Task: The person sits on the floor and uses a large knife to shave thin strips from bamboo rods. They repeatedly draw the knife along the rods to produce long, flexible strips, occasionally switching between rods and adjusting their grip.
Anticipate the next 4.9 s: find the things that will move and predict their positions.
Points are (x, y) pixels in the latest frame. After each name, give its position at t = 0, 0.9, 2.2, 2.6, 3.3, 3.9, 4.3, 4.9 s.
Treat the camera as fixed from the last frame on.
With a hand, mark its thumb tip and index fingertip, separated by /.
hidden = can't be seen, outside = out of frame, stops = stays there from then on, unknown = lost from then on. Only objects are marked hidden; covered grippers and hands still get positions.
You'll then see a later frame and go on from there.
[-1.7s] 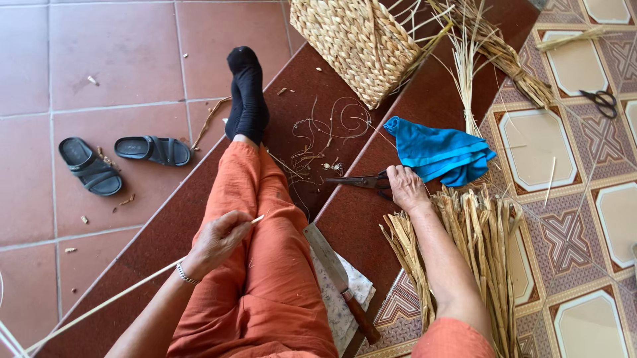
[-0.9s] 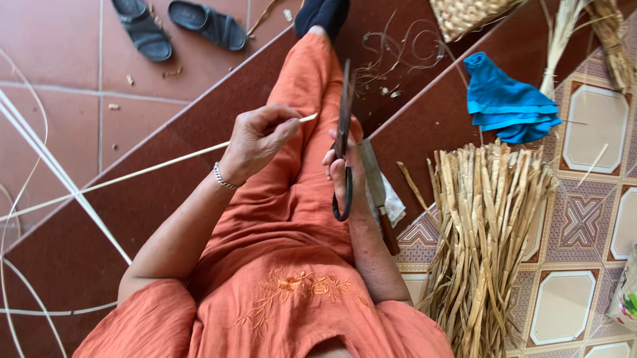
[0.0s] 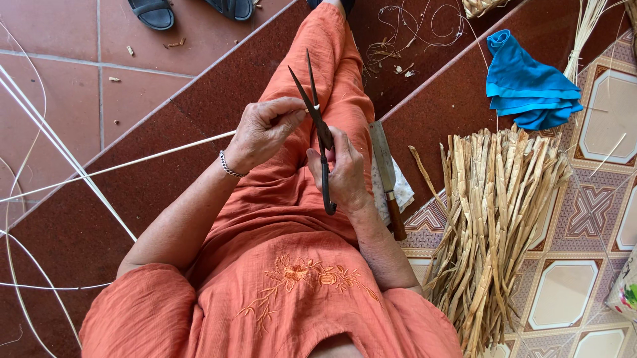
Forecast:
black metal scissors: (321, 132) (382, 121) (423, 130) stops
large knife with wooden handle: (386, 177) (386, 177) (386, 177) (386, 177) (380, 161) (389, 163) (363, 131) (343, 117)
long thin bamboo strip: (159, 154) (152, 152) (177, 138) (188, 121) (212, 131) (288, 102) (223, 130) (172, 101)
left hand: (303, 117)/(307, 107) (284, 111)/(291, 108) (317, 108)/(323, 103) (306, 91)/(311, 91) (308, 97)/(307, 98) (285, 102)/(284, 105) (320, 121)/(318, 122) (311, 109)/(310, 108)
right hand: (309, 151)/(323, 128) (359, 121)/(386, 104) (311, 129)/(306, 137) (394, 84)/(402, 85) (396, 171)/(426, 152) (414, 173)/(415, 173) (420, 157)/(379, 147) (362, 126)/(326, 101)

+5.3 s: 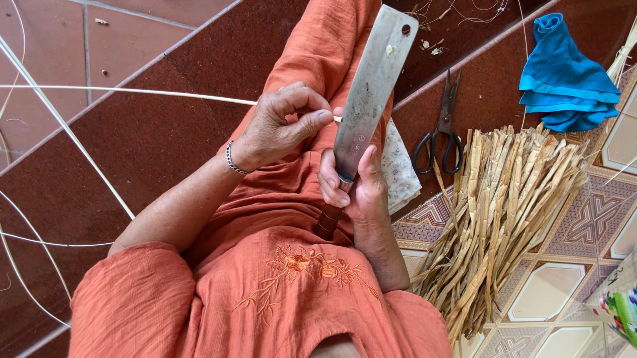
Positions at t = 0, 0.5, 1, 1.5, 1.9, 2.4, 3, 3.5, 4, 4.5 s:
large knife with wooden handle: (362, 117) (369, 124) (364, 127) (368, 129) (366, 133) (353, 140) (352, 144) (402, 188) (439, 235) (418, 231)
long thin bamboo strip: (169, 93) (172, 93) (169, 90) (170, 90) (170, 91) (167, 98) (170, 99) (209, 135) (215, 154) (186, 165)
left hand: (329, 120)/(328, 115) (330, 121)/(329, 117) (332, 125)/(326, 120) (334, 129)/(327, 127) (334, 133)/(326, 129) (327, 136)/(320, 132) (329, 129)/(318, 127) (333, 147)/(321, 144) (328, 154)/(324, 153) (325, 148)/(321, 150)
right hand: (380, 145)/(339, 113) (383, 151)/(341, 115) (382, 152)/(337, 117) (382, 159)/(338, 121) (379, 158)/(334, 125) (374, 157)/(328, 128) (372, 141)/(328, 121) (379, 163)/(342, 177) (384, 175)/(346, 173) (372, 165)/(341, 169)

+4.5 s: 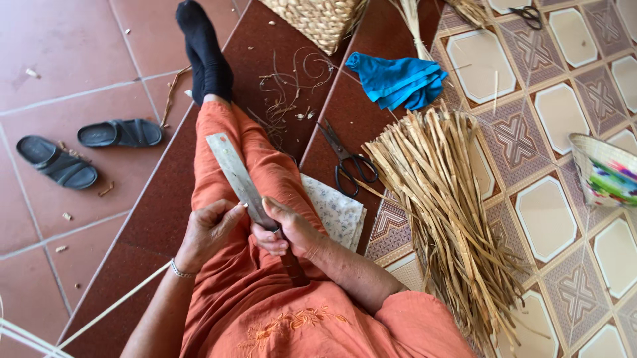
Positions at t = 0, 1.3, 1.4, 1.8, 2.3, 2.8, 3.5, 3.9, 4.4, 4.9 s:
large knife with wooden handle: (252, 203) (262, 202) (260, 203) (257, 201) (267, 190) (268, 187) (282, 183) (286, 183) stops
long thin bamboo strip: (134, 289) (109, 289) (108, 286) (122, 288) (137, 276) (136, 270) (147, 261) (140, 258) (146, 262) (146, 259)
left hand: (240, 212)/(242, 216) (241, 217)/(242, 222) (242, 221)/(235, 229) (247, 223)/(244, 228) (256, 208)/(254, 211) (277, 213)/(270, 195) (258, 201)/(257, 203) (257, 200)/(256, 196) (270, 202)/(264, 198) (267, 204)/(265, 194)
right hand: (270, 198)/(252, 216) (277, 196)/(244, 210) (279, 199)/(243, 213) (278, 202)/(243, 219) (288, 188)/(257, 203) (292, 190)/(269, 216) (300, 184)/(264, 193) (306, 187)/(269, 187) (312, 189)/(272, 189) (310, 187)/(275, 186)

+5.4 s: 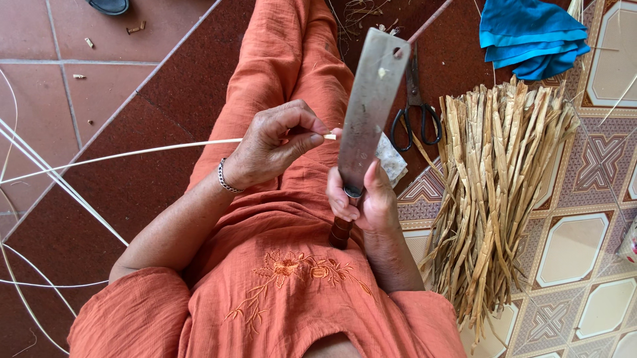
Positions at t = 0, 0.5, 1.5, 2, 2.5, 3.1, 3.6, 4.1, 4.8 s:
left hand: (323, 143)/(321, 135) (326, 143)/(322, 136) (327, 146)/(323, 139) (325, 146)/(323, 140) (327, 148)/(321, 143) (322, 149)/(321, 147) (323, 149)/(312, 147) stops
right hand: (381, 160)/(338, 130) (382, 158)/(335, 135) (382, 161)/(332, 143) (381, 162)/(334, 150) (376, 166)/(331, 140) (377, 166)/(329, 143) (376, 167)/(328, 144) (378, 171)/(329, 149) (381, 168)/(328, 150)

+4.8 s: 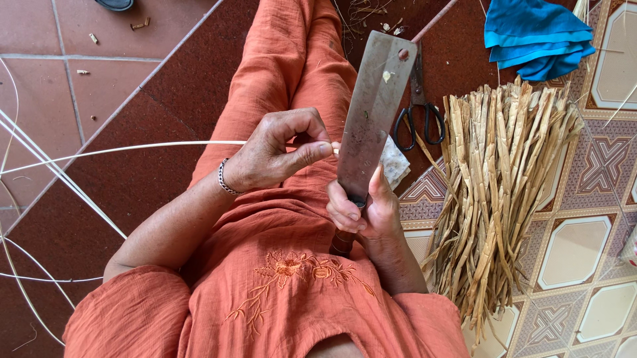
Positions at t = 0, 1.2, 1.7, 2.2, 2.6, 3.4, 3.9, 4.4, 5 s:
large knife with wooden handle: (365, 138) (364, 142) (361, 142) (357, 144) (351, 145) (351, 142) (348, 143) (345, 139) (351, 141)
long thin bamboo strip: (169, 143) (171, 141) (173, 142) (173, 139) (172, 141) (168, 152) (166, 155) (167, 156) (172, 159)
left hand: (330, 151)/(319, 150) (331, 155)/(320, 152) (331, 156)/(318, 152) (329, 156)/(319, 154) (327, 160)/(315, 157) (321, 151)/(307, 151) (321, 158)/(300, 154) (321, 154)/(299, 152) (316, 155)/(312, 155)
right hand: (386, 167)/(333, 148) (386, 169)/(334, 152) (381, 170)/(334, 158) (380, 172)/(330, 157) (372, 171)/(330, 163) (372, 161)/(326, 144) (371, 163)/(322, 152) (365, 160)/(321, 150) (371, 161)/(327, 143)

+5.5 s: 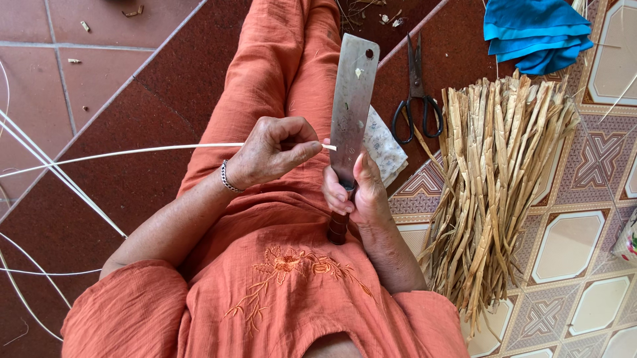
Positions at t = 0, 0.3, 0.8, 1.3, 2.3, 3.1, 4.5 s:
large knife with wooden handle: (347, 135) (356, 130) (361, 134) (369, 130) (408, 125) (401, 122) (401, 122)
long thin bamboo strip: (169, 147) (171, 151) (175, 136) (180, 135) (186, 166) (189, 110) (33, 300)
left hand: (317, 148)/(311, 149) (329, 141)/(314, 130) (346, 146)/(323, 146) (333, 144)/(324, 148) (323, 137)/(324, 131) (340, 111)/(327, 111) (321, 354)/(268, 324)
right hand: (368, 157)/(327, 141) (375, 148)/(334, 135) (378, 145)/(335, 147) (381, 145)/(345, 140) (416, 136)/(370, 121) (386, 128)/(394, 104) (476, 217)/(442, 214)

